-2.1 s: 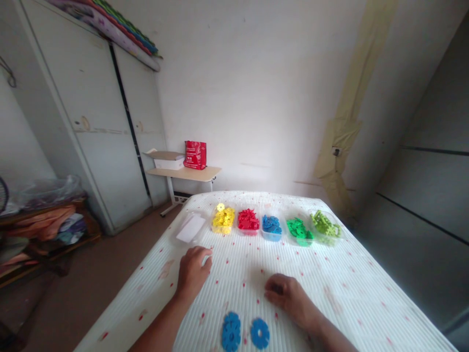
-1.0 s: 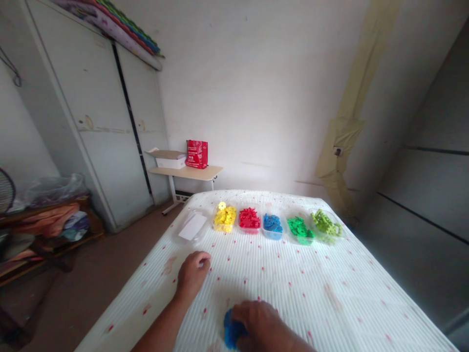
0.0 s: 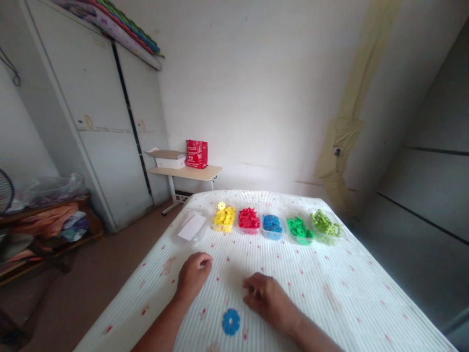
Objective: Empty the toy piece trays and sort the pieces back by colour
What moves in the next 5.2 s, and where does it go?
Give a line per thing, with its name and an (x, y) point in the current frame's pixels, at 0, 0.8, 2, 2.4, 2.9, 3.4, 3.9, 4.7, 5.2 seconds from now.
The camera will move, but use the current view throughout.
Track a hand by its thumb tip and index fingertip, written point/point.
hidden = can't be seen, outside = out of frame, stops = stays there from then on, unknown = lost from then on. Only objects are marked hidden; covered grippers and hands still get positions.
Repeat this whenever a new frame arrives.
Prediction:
clear plastic lid with label: (192, 227) (192, 227) (193, 224) (193, 225) (194, 224) (193, 223) (189, 226) (208, 243) (223, 262)
left hand: (207, 262)/(212, 263) (206, 262)/(211, 262) (196, 236)/(186, 223) (202, 237)/(189, 222) (200, 236)/(187, 222) (198, 236)/(187, 222) (194, 237)/(183, 224) (207, 263)/(203, 241) (221, 287)/(218, 261)
right hand: (251, 299)/(244, 293) (275, 230)/(275, 223) (290, 269)/(290, 278) (277, 264)/(275, 271) (273, 264)/(272, 271) (273, 265)/(271, 272) (274, 264)/(272, 271) (280, 265)/(276, 270) (284, 267)/(282, 274)

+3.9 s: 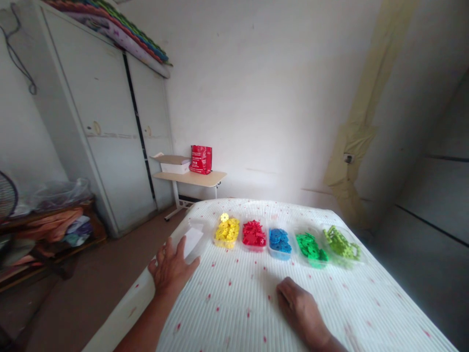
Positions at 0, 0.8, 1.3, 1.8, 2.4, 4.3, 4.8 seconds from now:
clear tray of yellow pieces: (227, 232) (227, 232) (227, 232) (227, 232) (227, 232) (225, 235) (223, 275)
clear plastic lid with label: (190, 242) (209, 264) (225, 287) (224, 287) (222, 287) (182, 240) (187, 243)
left hand: (194, 255)/(183, 238) (207, 288)/(204, 261) (222, 319)/(220, 284) (222, 314)/(218, 282) (220, 312)/(216, 282) (185, 249)/(172, 238) (190, 253)/(179, 240)
right hand: (284, 292)/(281, 301) (291, 294)/(287, 300) (296, 297)/(294, 305) (297, 299)/(294, 306) (350, 267)/(353, 259) (231, 250)/(226, 247) (232, 301)/(228, 307)

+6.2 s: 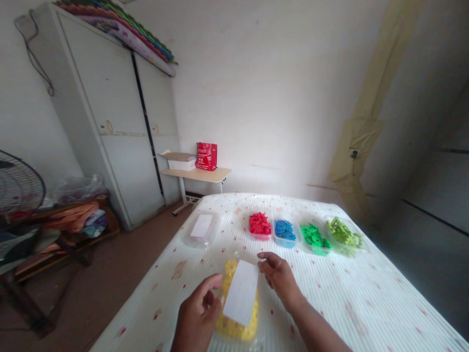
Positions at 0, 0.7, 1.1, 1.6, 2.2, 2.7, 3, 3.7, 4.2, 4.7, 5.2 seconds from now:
clear plastic lid with label: (241, 291) (239, 291) (237, 289) (236, 289) (233, 291) (234, 294) (234, 292) (234, 290) (234, 294) (236, 292) (241, 301)
left hand: (218, 298)/(220, 279) (218, 293)/(216, 279) (220, 291)/(219, 279) (220, 289)/(218, 278) (218, 292)/(217, 278) (219, 289)/(216, 277) (217, 289)/(215, 280) (220, 287)/(216, 277) (221, 291)/(215, 279) (220, 287)/(216, 276) (220, 291)/(220, 275)
right hand: (260, 262)/(258, 258) (255, 260)/(252, 255) (253, 259)/(251, 259) (252, 260)/(252, 263) (254, 261)/(253, 260) (251, 258)/(252, 262) (257, 251)/(253, 261) (254, 261)/(251, 261) (255, 265)/(250, 260) (253, 259)/(250, 260) (256, 270)/(255, 264)

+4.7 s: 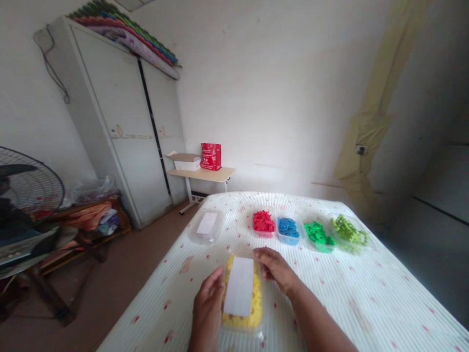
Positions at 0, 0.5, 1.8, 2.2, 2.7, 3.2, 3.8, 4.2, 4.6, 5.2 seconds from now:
clear plastic lid with label: (240, 286) (245, 293) (242, 269) (250, 283) (244, 286) stops
left hand: (225, 280)/(221, 270) (225, 284)/(225, 269) (248, 308)/(256, 298) (220, 285)/(221, 273) (225, 285)/(224, 272) (224, 288)/(223, 270) (224, 288)/(227, 274) (224, 289)/(228, 273) (224, 289)/(227, 274) (223, 297)/(224, 277)
right hand: (256, 255)/(254, 256) (259, 265)/(258, 259) (264, 252)/(259, 244) (258, 247)/(255, 248) (248, 253)/(247, 256) (249, 258)/(251, 258) (256, 254)/(259, 261) (257, 257)/(261, 261) (255, 257)/(261, 262) (262, 312)/(267, 310)

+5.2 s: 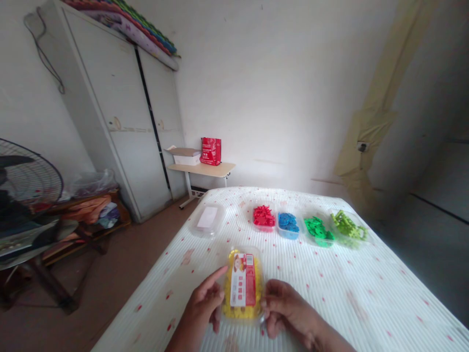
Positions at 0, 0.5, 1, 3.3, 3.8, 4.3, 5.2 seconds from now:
clear tray of yellow pieces: (243, 286) (242, 287) (245, 287) hidden hidden (414, 306) (414, 306)
clear tray of red pieces: (264, 217) (264, 217) (264, 217) (265, 217) (263, 217) (246, 216) (233, 217)
clear tray of blue discs: (288, 225) (288, 225) (288, 225) (288, 225) (288, 225) (277, 224) (259, 221)
clear tray of green pieces: (319, 231) (319, 231) (319, 231) (319, 231) (317, 229) (305, 227) (285, 225)
clear tray of lime pieces: (348, 228) (348, 228) (348, 228) (350, 223) (346, 223) (334, 221) (312, 218)
clear plastic lid with label: (243, 280) (242, 280) (244, 280) hidden hidden (423, 308) (423, 308)
left hand: (224, 288)/(224, 270) (226, 289)/(219, 268) (227, 289)/(217, 266) (260, 229)/(265, 223) (259, 228)/(262, 231) (239, 226)/(243, 229) (227, 228)/(231, 230)
right hand: (262, 303)/(267, 301) (261, 305)/(268, 304) (261, 306)/(266, 304) (339, 230)/(338, 229) (334, 230)/(333, 227) unknown

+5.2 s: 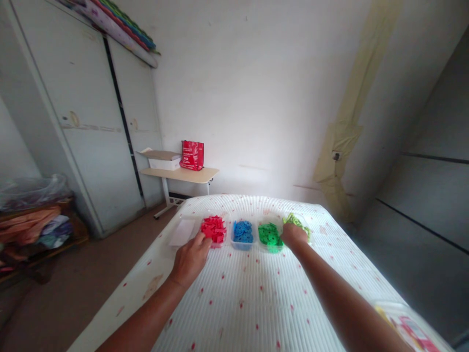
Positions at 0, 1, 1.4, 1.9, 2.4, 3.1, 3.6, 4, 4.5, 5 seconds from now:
clear tray of red pieces: (213, 231) hidden hidden (224, 329) stops
clear tray of blue discs: (243, 234) (222, 233) (222, 234) (222, 234) (222, 234) (222, 234) (222, 234) (222, 234) (222, 234) hidden
clear tray of green pieces: (270, 237) (248, 235) stops
clear tray of lime pieces: (296, 228) (275, 227) stops
clear plastic lid with label: (182, 233) (182, 233) (182, 233) (184, 232) (185, 231) (185, 231) (184, 233) (178, 236) (174, 238) (208, 244)
right hand: (288, 234)/(286, 233) (264, 232)/(262, 233) (263, 248)/(263, 249) (278, 303)/(276, 310) (277, 301)/(276, 310) (277, 301)/(276, 311) (276, 301)/(276, 310) (276, 301)/(276, 310) (280, 290)/(276, 292) (257, 251)/(260, 231)

